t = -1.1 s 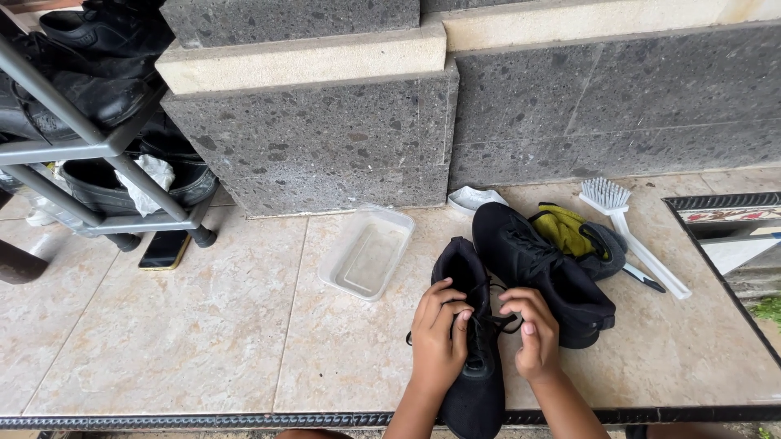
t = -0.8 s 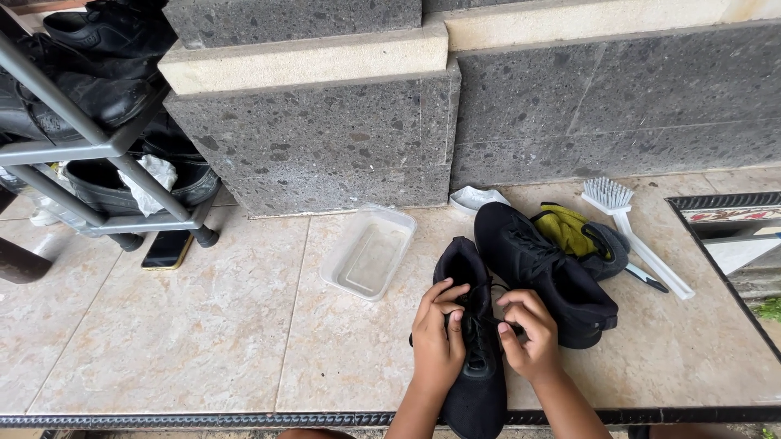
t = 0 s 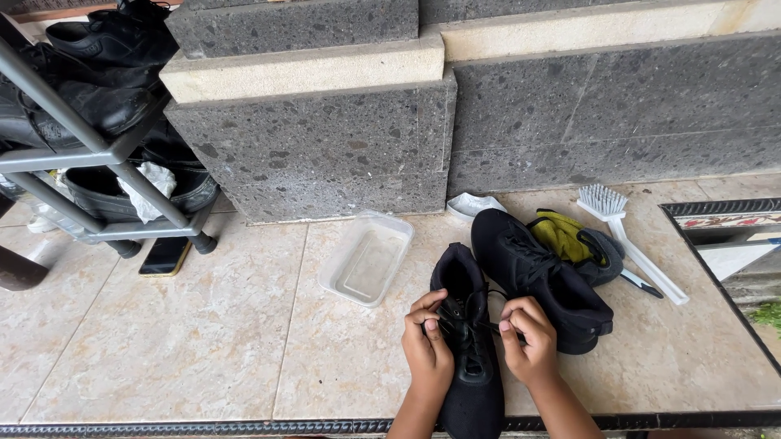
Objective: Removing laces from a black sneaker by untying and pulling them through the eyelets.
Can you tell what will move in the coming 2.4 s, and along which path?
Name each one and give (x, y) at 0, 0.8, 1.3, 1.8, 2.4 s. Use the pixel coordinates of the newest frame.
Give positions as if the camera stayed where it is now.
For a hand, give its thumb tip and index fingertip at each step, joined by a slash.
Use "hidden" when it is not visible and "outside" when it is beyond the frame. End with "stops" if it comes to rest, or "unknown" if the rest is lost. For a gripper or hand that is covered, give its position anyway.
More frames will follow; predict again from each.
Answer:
left hand: (428, 321)/(438, 320) (466, 320)/(475, 317) (459, 314)/(468, 312) (443, 307)/(451, 307) (460, 312)/(467, 314)
right hand: (504, 320)/(506, 337) (519, 315)/(508, 325) stops

